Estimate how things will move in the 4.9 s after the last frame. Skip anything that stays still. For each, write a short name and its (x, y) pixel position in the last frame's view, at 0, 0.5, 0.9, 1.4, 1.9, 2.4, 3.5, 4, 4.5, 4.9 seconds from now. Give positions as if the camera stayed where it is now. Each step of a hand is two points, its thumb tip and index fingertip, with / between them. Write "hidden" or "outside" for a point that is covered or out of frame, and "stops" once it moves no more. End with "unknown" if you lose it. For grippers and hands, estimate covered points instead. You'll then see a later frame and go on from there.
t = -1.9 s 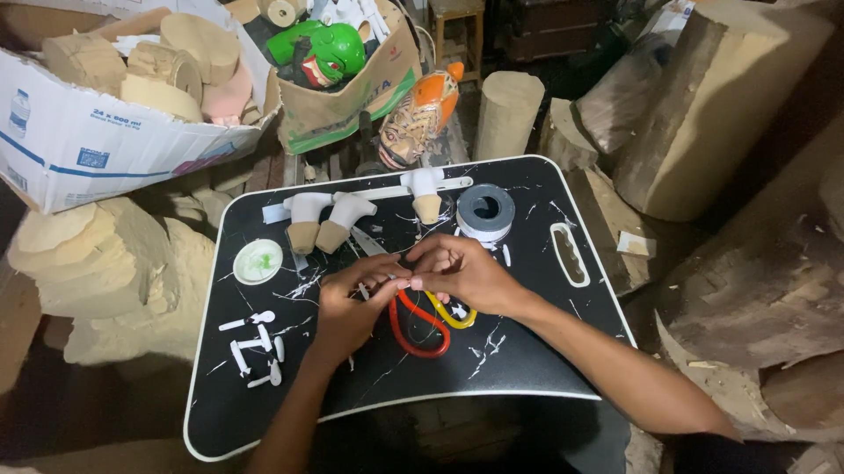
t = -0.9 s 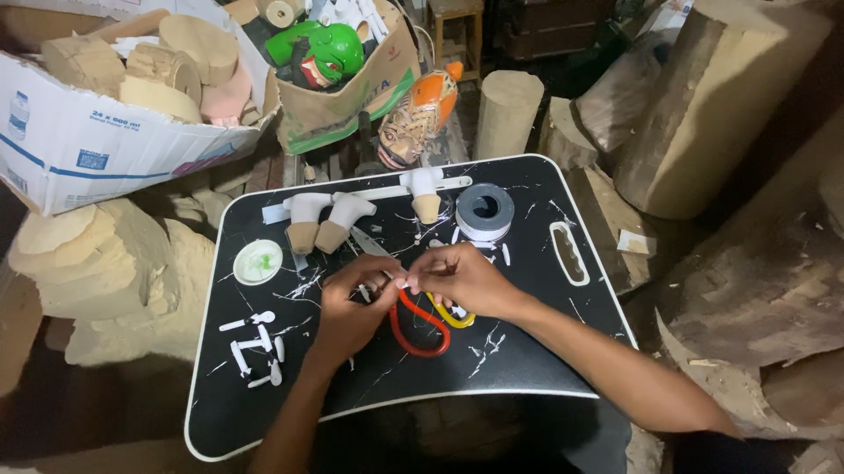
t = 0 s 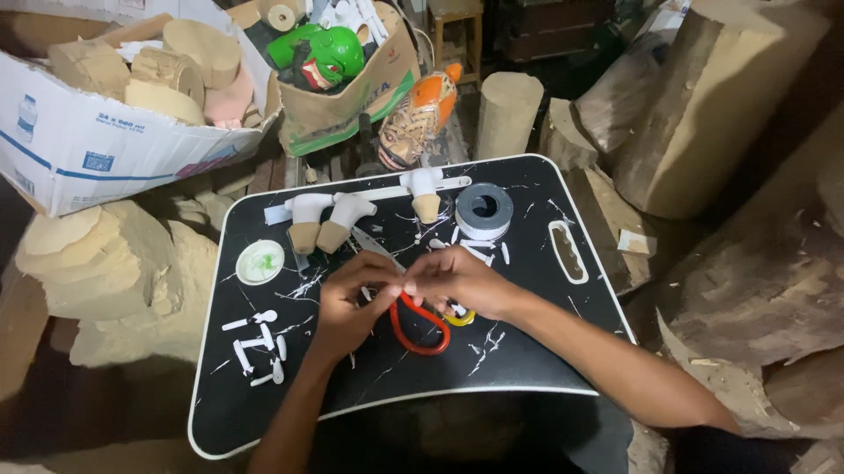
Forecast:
needle with thin thread: (402, 286) (396, 285) (395, 255) (396, 253) (401, 224) (399, 221) (401, 234) (396, 231) (397, 220) (401, 228)
left hand: (402, 285)/(403, 282) (388, 280)/(388, 272) (370, 267)/(369, 260) (380, 261)/(376, 254) (385, 224)/(386, 220) (384, 230)/(383, 223) (399, 235)/(402, 227) (397, 227)/(395, 220) (374, 214)/(373, 209) (385, 217)/(387, 216)
right hand: (407, 291)/(400, 289) (400, 291)/(392, 286) (415, 258)/(411, 249) (416, 256)/(411, 251) (412, 253)/(418, 250) (418, 219)/(408, 208) (406, 240)/(400, 233) (402, 239)/(396, 229) (417, 221)/(412, 219) (414, 231)/(415, 226)

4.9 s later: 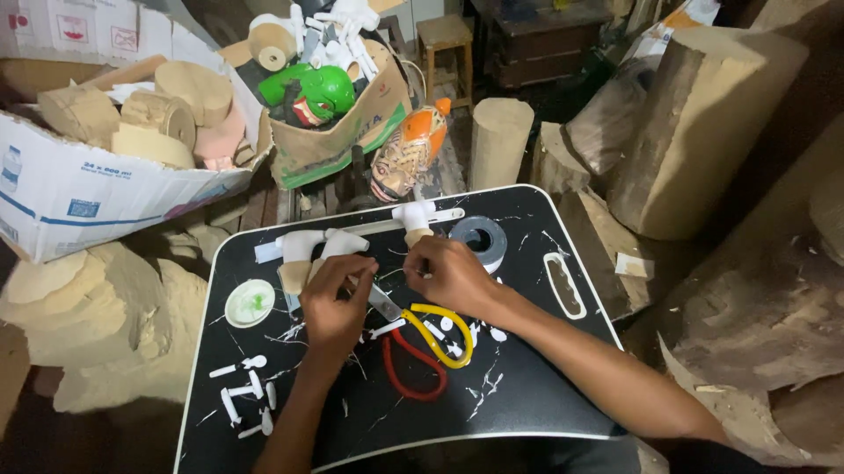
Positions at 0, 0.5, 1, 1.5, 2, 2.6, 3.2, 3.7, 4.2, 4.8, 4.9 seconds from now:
needle with thin thread: (392, 270) (392, 273) (391, 276) (387, 273) (384, 278) (383, 277) (382, 277) (379, 272) (387, 252) (401, 251) (401, 253)
left hand: (375, 260)/(376, 260) (374, 258)/(379, 258) (382, 263)/(383, 264) (373, 257)/(372, 259) (369, 257)/(367, 257) (370, 260)/(369, 260) (368, 260)/(366, 258) (356, 260)/(354, 258) (343, 258)/(346, 253) (342, 258)/(346, 258) (343, 260)/(348, 260)
right hand: (406, 271)/(406, 266) (409, 275)/(411, 272) (406, 283)/(402, 281) (402, 298)/(393, 271) (393, 307)/(391, 277) (393, 305)/(385, 261) (394, 302)/(388, 255) (404, 289)/(391, 257) (426, 265)/(415, 240) (426, 252)/(419, 239) (426, 256)/(419, 243)

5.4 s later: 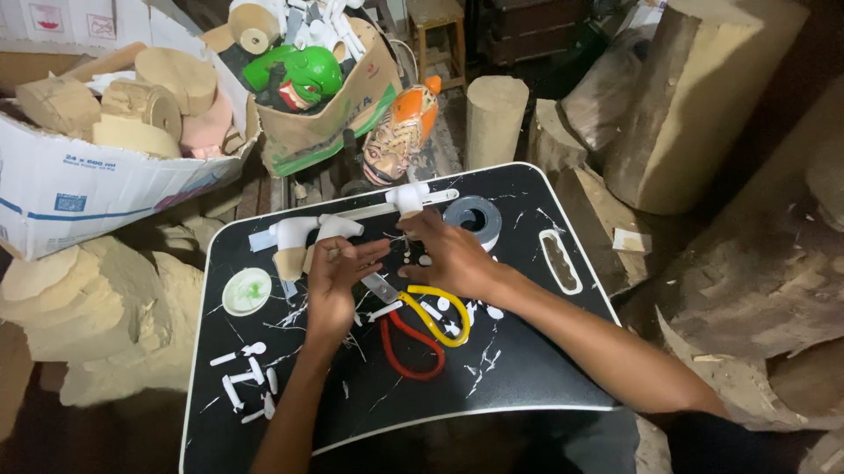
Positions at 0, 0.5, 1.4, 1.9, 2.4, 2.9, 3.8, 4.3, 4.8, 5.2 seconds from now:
short white puppet arm segment: (385, 309) (385, 309) (385, 309) (385, 309) (385, 309) (392, 307) (376, 260) (381, 263) stops
needle with thin thread: (396, 238) (394, 245) (391, 254) (379, 254) (382, 257) (397, 250) (388, 256) stops
left hand: (345, 248)/(348, 247) (350, 249)/(355, 248) (340, 246)/(343, 244) (369, 253)/(374, 255) (374, 255)/(380, 255) (396, 312)/(390, 302) (373, 258)/(378, 250) (379, 264)/(380, 254) (379, 263)/(382, 255) (386, 268)/(384, 257)
right hand: (402, 272)/(399, 228) (400, 258)/(388, 240) (398, 264)/(388, 234) (385, 264)/(373, 250) (386, 262)/(378, 254) (399, 248)/(395, 244) (395, 257)/(391, 257) stops

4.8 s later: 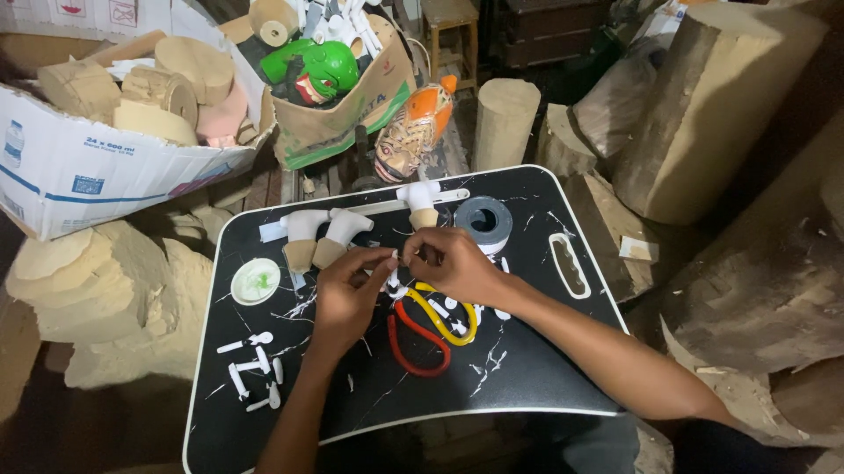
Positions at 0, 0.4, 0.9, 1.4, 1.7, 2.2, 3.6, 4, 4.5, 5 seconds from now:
short white puppet arm segment: (394, 258) (396, 261) (395, 266) (393, 263) (394, 261) (391, 271) (412, 267) hidden hidden hidden
left hand: (390, 258)/(393, 250) (397, 264)/(395, 253) (398, 267)/(389, 264) (395, 256)/(393, 251) (392, 257)/(392, 252) (369, 249)/(371, 250) (383, 254)/(379, 252) (386, 258)/(387, 257) (393, 254)/(394, 252) (329, 298)/(331, 295)
right hand: (407, 258)/(402, 257) (407, 257)/(401, 255) (398, 263)/(391, 260) (398, 264)/(390, 256) (398, 264)/(390, 249) (401, 259)/(394, 251) (409, 243)/(392, 233) (393, 261)/(389, 252) stops

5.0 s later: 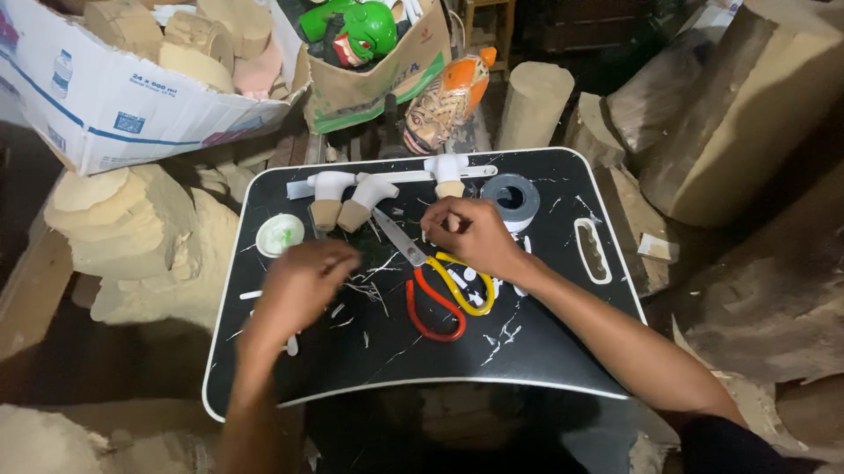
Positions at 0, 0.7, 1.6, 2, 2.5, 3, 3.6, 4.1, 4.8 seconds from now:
white puppet forearm with hand: (251, 295) (269, 284) (400, 219) (399, 223) (372, 208) (391, 224) (390, 224) (393, 228) (397, 227)
left hand: (356, 257)/(358, 255) (260, 298)/(264, 290) (395, 216)/(386, 201) (396, 218)/(390, 201) (379, 216)/(382, 204) (415, 232)/(415, 231) (413, 231)/(417, 231) (419, 232)/(421, 224) (416, 234)/(419, 238)
right hand: (424, 227)/(421, 219) (429, 227)/(425, 221) (428, 234)/(425, 226) (428, 241)/(426, 236) (430, 237)/(425, 232) (427, 237)/(421, 233) (425, 232)/(419, 227) (427, 234)/(423, 235) (422, 233)/(415, 228)

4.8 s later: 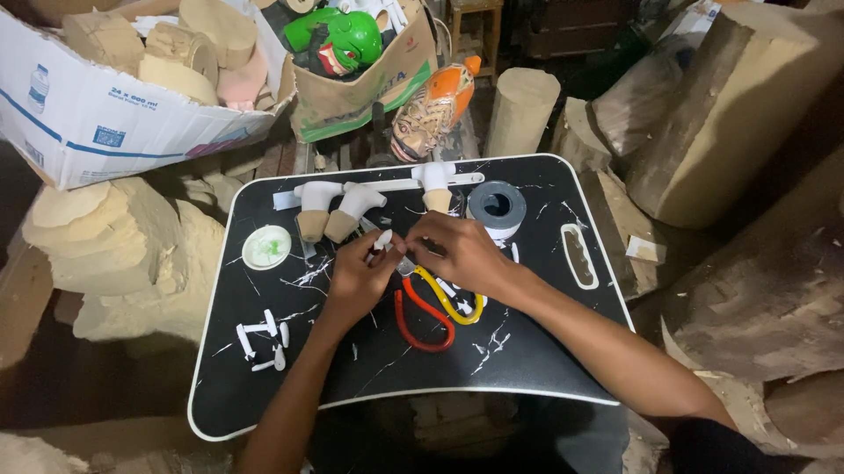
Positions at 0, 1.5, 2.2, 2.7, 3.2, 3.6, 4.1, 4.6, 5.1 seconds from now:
white puppet forearm with hand: (384, 240) (377, 233) (376, 233) (378, 234) (394, 227) (407, 216) (420, 214) (436, 219) (436, 220)
left hand: (404, 245)/(407, 248) (385, 230)/(379, 222) (387, 232)/(378, 224) (386, 232)/(375, 225) (402, 237)/(397, 229) (402, 242)/(403, 235) (380, 234)/(382, 235) (351, 225)/(356, 227) (352, 226)/(358, 227)
right hand: (411, 243)/(403, 238) (408, 250)/(405, 246) (408, 254)/(406, 251) (409, 252)/(400, 242) (408, 251)/(401, 240) (412, 243)/(405, 231) (421, 237)/(420, 230) stops

